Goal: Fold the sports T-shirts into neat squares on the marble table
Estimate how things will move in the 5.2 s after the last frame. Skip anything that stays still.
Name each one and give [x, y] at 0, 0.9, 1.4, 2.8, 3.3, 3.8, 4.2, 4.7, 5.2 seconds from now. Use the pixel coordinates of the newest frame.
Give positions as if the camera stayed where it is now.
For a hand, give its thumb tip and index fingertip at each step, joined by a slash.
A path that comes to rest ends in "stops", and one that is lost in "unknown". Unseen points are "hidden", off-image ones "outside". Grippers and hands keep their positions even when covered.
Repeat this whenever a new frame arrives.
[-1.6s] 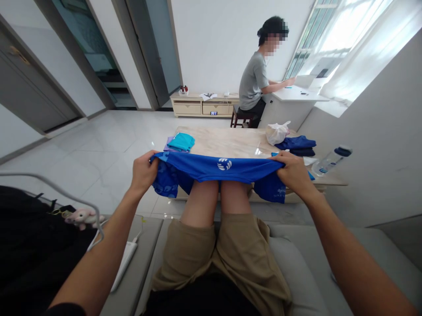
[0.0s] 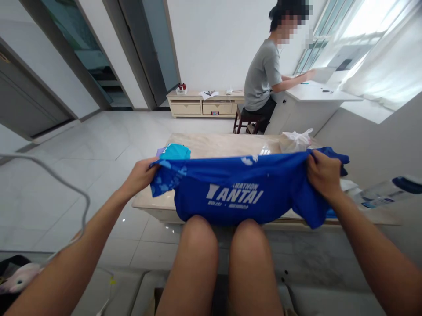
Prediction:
blue Yantai Marathon T-shirt: [234, 195] [225, 178] [229, 169] [225, 164] [225, 166] [226, 174] [228, 179] [229, 181] [230, 190]
left hand: [161, 162]/[163, 169] [210, 164]/[207, 157] [214, 149]/[212, 142] [211, 190]/[210, 189] [206, 197]/[207, 193] [209, 190]/[207, 184] [212, 200]/[206, 196] [209, 189]/[207, 185] [214, 193]/[208, 192]
right hand: [306, 155]/[303, 162] [239, 166]/[246, 161] [239, 149]/[243, 143] [238, 191]/[240, 184] [246, 194]/[247, 193] [248, 191]/[249, 185] [251, 192]/[254, 193] [250, 190]/[252, 184] [252, 191]/[258, 195]

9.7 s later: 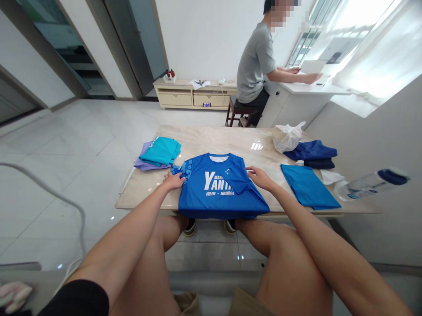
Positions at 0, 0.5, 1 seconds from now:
left hand: [185, 176]/[179, 172] [184, 173]/[178, 175] [186, 168]/[184, 171]
right hand: [247, 172]/[243, 169] [243, 176]/[240, 172] [234, 175]/[231, 173]

